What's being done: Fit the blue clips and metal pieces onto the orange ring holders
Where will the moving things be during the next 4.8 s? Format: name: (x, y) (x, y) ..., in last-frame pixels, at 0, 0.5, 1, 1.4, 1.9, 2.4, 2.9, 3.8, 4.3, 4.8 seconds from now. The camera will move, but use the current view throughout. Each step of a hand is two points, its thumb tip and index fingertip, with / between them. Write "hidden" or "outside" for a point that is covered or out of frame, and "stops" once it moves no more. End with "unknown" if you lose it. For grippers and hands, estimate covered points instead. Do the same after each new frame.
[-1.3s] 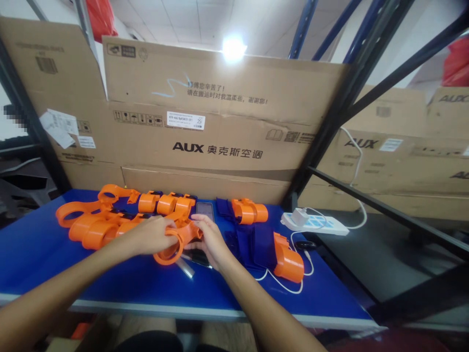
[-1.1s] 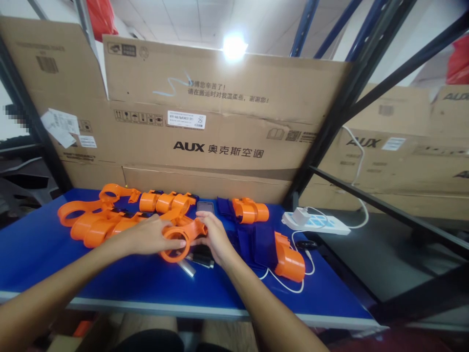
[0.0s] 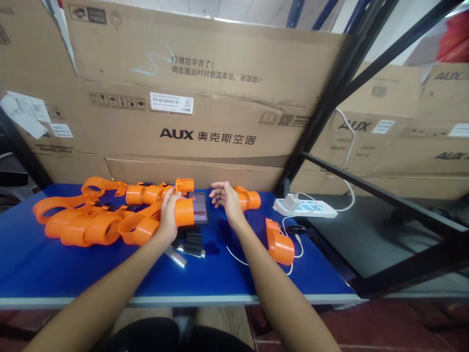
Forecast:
orange ring holder: (182, 206) (180, 207) (179, 216) (180, 216) (181, 220) (187, 222) (188, 225) (186, 225) (188, 226) (186, 222)
silver metal piece: hidden hidden hidden hidden (208, 208) (207, 189) (211, 191) (209, 194) (208, 194) (203, 190)
left hand: (180, 193)/(177, 188) (175, 186)/(176, 190) (178, 191)/(178, 195) (179, 191)/(178, 193) (180, 191)/(180, 192) (185, 194)/(185, 195) (188, 196)/(188, 198) (187, 196)/(187, 196) (188, 196)/(188, 194) (183, 194)/(184, 195)
right hand: (224, 180)/(213, 185) (189, 249)/(187, 234) (198, 246)/(195, 243) (205, 254)/(205, 254) (218, 207)/(218, 208) (215, 189)/(218, 185) (218, 192)/(221, 189) (216, 194)/(219, 193) (214, 196)/(217, 194) (215, 196)/(213, 191)

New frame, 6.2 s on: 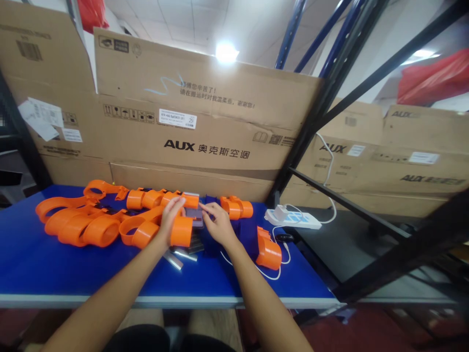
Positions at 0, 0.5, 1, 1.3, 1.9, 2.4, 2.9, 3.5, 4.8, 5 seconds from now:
orange ring holder: (182, 227) (174, 223) (182, 226) (189, 234) (187, 230) stops
silver metal piece: (191, 195) (182, 190) (187, 193) hidden hidden hidden hidden hidden hidden hidden
black metal piece: hidden (195, 229) (206, 201) (198, 202) (194, 199) stops
small blue clip: hidden hidden hidden hidden hidden hidden hidden (216, 224) (212, 211) (212, 211)
left hand: (183, 199)/(184, 201) (173, 195)/(174, 204) (182, 198)/(181, 198) (194, 206)/(191, 200) (188, 202)/(187, 204) stops
right hand: (203, 213)/(197, 206) (192, 233)/(190, 227) (211, 206)/(211, 201) (206, 208)/(206, 200) (218, 204)/(215, 199) (215, 226)/(216, 226) (217, 225)/(214, 222) (217, 228)/(212, 220) (211, 217)/(214, 203) (209, 213)/(212, 204)

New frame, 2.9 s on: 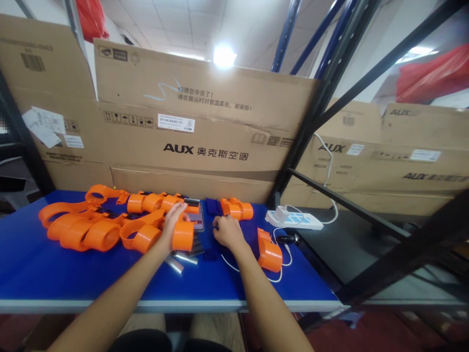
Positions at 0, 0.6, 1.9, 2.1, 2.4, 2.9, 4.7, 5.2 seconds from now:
orange ring holder: (183, 232) (183, 233) (183, 234) (184, 234) (185, 234) (195, 242) hidden (189, 231)
black metal piece: (192, 202) (193, 202) (194, 204) (194, 204) (196, 204) (206, 210) hidden (195, 202)
small blue clip: hidden (216, 226) (212, 214) (212, 214) (215, 218) (217, 222) (207, 205) (206, 208)
left hand: (186, 204)/(184, 209) (186, 204)/(185, 209) (188, 206)/(187, 210) (189, 206)/(187, 209) (189, 205)/(188, 212) (198, 212)/(205, 210) unknown
right hand: (218, 228)/(214, 225) (217, 231)/(213, 223) (211, 220)/(214, 206) (209, 216)/(212, 207) (214, 211)/(216, 205) (217, 214)/(214, 202) (206, 212)/(209, 202) (203, 214)/(203, 205)

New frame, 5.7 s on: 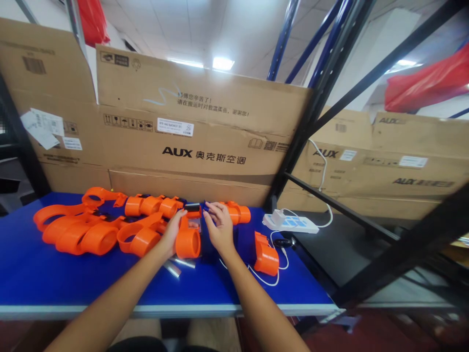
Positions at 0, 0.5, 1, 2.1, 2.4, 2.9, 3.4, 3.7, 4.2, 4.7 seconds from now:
orange ring holder: (188, 239) (190, 242) (191, 243) (191, 243) (191, 243) (190, 251) (190, 252) (191, 252) (185, 234) (181, 232)
small blue clip: (204, 207) (199, 211) (200, 212) (198, 215) (199, 215) hidden hidden hidden (179, 205) (172, 202)
left hand: (188, 210)/(195, 213) (196, 214)/(193, 208) (196, 215)/(192, 208) (195, 214)/(191, 211) (195, 215)/(191, 212) (200, 222)/(199, 210) (201, 220)/(203, 219) (201, 220)/(202, 220) (179, 203)/(191, 206) (171, 202)/(185, 204)
right hand: (206, 213)/(206, 202) (201, 218)/(200, 209) (201, 218)/(204, 220) (203, 219)/(200, 219) (203, 219)/(200, 217) (206, 212)/(201, 206) (201, 214)/(204, 213) (201, 214)/(205, 215) (218, 212)/(216, 208) (205, 222)/(206, 223)

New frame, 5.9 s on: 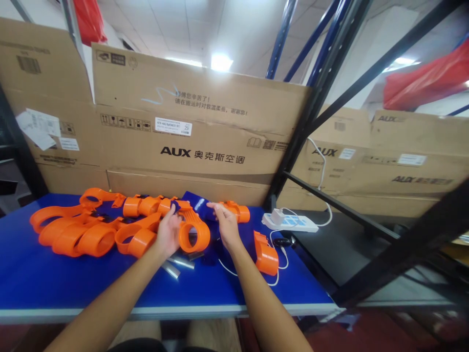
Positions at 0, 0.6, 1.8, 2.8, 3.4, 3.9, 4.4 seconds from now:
orange ring holder: (193, 232) (200, 235) (204, 222) (191, 209) (198, 220) (206, 227) (209, 206)
black metal piece: hidden hidden hidden hidden hidden (184, 206) (191, 187)
small blue clip: (174, 206) (183, 212) hidden hidden hidden hidden hidden
blue plastic cover plate: (198, 204) (205, 207) (204, 206) (198, 220) (203, 211) (201, 208) (201, 196)
left hand: (177, 202)/(191, 202) (187, 209)/(193, 207) (183, 210)/(180, 200) (186, 210)/(177, 204) (179, 206)/(180, 201) (189, 212)/(189, 210) (190, 211)/(193, 203)
right hand: (216, 205)/(208, 204) (211, 210)/(212, 203) (211, 216)/(211, 202) (202, 228)/(205, 206) (206, 220)/(210, 201) (214, 208)/(208, 218) (217, 206)/(212, 204)

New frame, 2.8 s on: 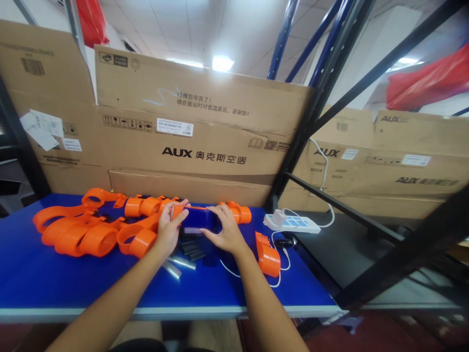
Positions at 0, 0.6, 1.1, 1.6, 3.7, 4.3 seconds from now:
orange ring holder: (192, 209) (200, 221) (207, 228) (211, 207) (154, 231) (154, 231)
orange ring holder: (132, 235) (132, 235) (132, 235) (132, 235) (139, 199) (195, 216)
orange ring holder: (144, 243) (144, 243) (144, 243) (144, 243) (123, 250) (120, 255)
black metal piece: hidden hidden (186, 207) (192, 187) hidden hidden
blue plastic cover plate: (199, 221) (204, 212) (202, 209) (202, 197) hidden hidden
left hand: (187, 210)/(179, 205) (181, 207)/(181, 201) (190, 212)/(190, 211) (191, 212)/(194, 203) (137, 188)/(140, 185) (188, 212)/(190, 208)
right hand: (204, 229)/(206, 207) (208, 220)/(211, 202) (216, 209)/(209, 219) (219, 207)/(213, 205) (122, 265)/(128, 240) (213, 214)/(211, 213)

